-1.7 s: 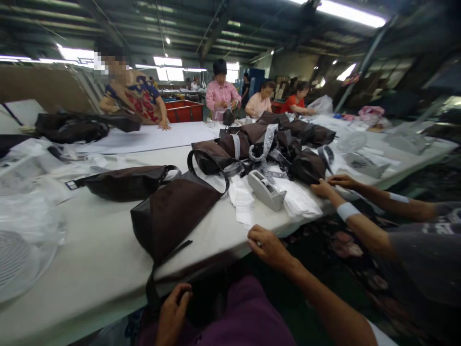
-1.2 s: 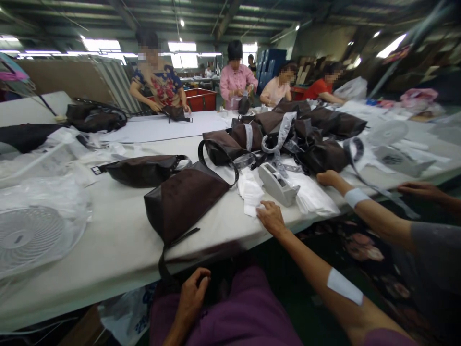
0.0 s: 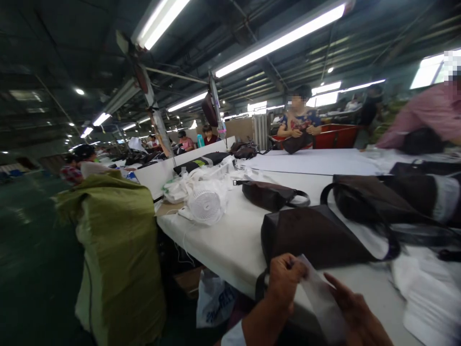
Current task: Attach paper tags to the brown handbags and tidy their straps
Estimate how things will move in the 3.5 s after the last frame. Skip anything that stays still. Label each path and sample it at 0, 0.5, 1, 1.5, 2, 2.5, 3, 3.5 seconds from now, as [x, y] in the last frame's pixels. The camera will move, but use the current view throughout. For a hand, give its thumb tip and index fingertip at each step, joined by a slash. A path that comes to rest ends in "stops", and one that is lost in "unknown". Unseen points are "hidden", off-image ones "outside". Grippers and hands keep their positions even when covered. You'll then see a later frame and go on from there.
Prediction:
small clear plastic sleeve: [321, 298] [313, 296] [338, 337] [343, 345] outside outside outside outside
brown and black handbag: [311, 236] [311, 236] [311, 236] [311, 236] [309, 248] [305, 246] [303, 244] [302, 244]
left hand: [309, 266]/[304, 272] [307, 273]/[303, 273] [273, 302]/[272, 291] [287, 276]/[287, 274] [296, 294]/[293, 297] [304, 310]/[300, 308] [302, 312]/[301, 309] [303, 318]/[302, 316]
right hand: [344, 292]/[330, 282] [305, 275]/[308, 270] [332, 318]/[332, 310] [340, 325]/[341, 315] [333, 342]/[332, 331] outside/[325, 343] outside/[318, 336] [306, 331]/[308, 331]

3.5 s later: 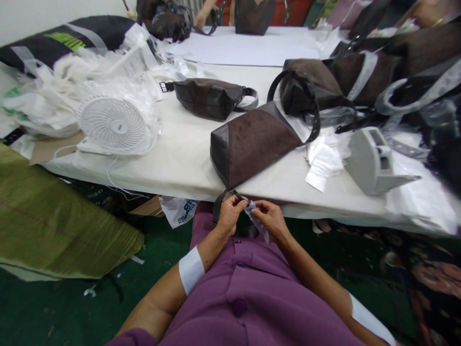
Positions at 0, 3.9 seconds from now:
small clear plastic sleeve: [256, 218] [225, 191]
brown and black handbag: [254, 142] [246, 135]
right hand: [250, 210]/[250, 208] [228, 192]/[227, 186]

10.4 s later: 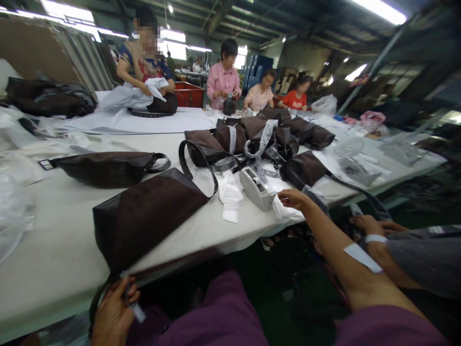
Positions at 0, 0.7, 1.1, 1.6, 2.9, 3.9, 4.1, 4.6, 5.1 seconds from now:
small clear plastic sleeve: [135, 306] [134, 303] [117, 319] [111, 308] [102, 303] [105, 300] [104, 304] [103, 304] [103, 311]
brown and black handbag: [145, 218] [151, 210] [148, 213] [136, 219] [122, 229] [130, 224] stops
left hand: [134, 277]/[125, 281] [129, 277]/[120, 283] [112, 288]/[109, 293] [112, 289]/[113, 291] [95, 297]/[98, 307] [95, 300]/[101, 305] [92, 301]/[99, 307] [90, 297]/[93, 302] [93, 298]/[96, 300]

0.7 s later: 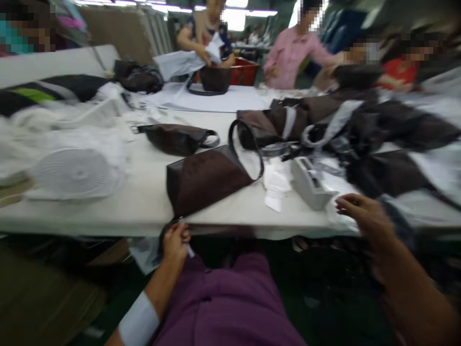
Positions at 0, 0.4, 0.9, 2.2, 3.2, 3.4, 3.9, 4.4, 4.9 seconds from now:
small clear plastic sleeve: [188, 246] [177, 252] [173, 243] [169, 238] [170, 236] [169, 238] [169, 238] [169, 243] [172, 248]
brown and black handbag: [205, 180] [204, 182] [195, 184] [186, 189] [191, 187] [189, 186] [191, 185] [190, 185] [194, 184]
left hand: [186, 226]/[179, 229] [175, 230]/[173, 233] [174, 231]/[175, 232] [165, 232]/[166, 239] [165, 233]/[168, 239] [163, 233]/[167, 239] [162, 231]/[163, 235] [165, 231]/[165, 234] [171, 235]/[168, 237]
right hand: [333, 205]/[334, 206] [190, 236]/[188, 238] [174, 231]/[174, 234] [177, 223]/[180, 218] [169, 231]/[174, 232] [167, 231]/[174, 233] [167, 230]/[174, 233] [170, 229]/[174, 231] [174, 232]/[174, 232]

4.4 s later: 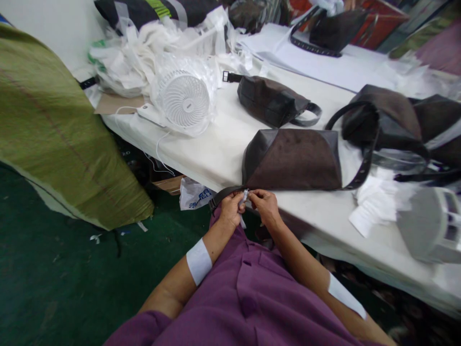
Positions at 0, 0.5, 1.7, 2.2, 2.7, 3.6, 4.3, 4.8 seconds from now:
small clear plastic sleeve: [243, 205] [244, 210] [245, 215] [249, 216] [257, 214] stops
left hand: [246, 193]/[243, 195] [250, 199]/[244, 199] [253, 201]/[246, 197] unknown
right hand: [248, 193]/[248, 196] [248, 197]/[246, 197] [252, 199]/[251, 198] [250, 200]/[251, 203] [250, 198]/[251, 201] [254, 197]/[255, 201] [254, 199]/[255, 199] [254, 201]/[257, 202]

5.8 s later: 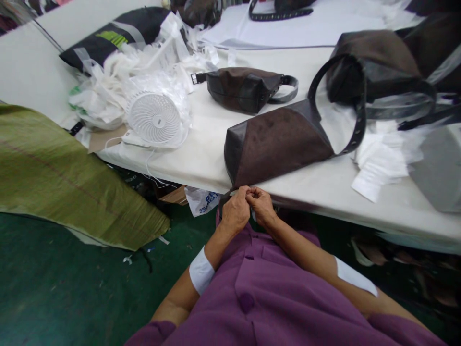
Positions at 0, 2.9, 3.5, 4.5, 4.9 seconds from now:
small clear plastic sleeve: [252, 210] [252, 216] [243, 199] [242, 200] [248, 202]
right hand: [244, 197]/[246, 193] [241, 202]/[243, 205] [246, 200]/[248, 206] stops

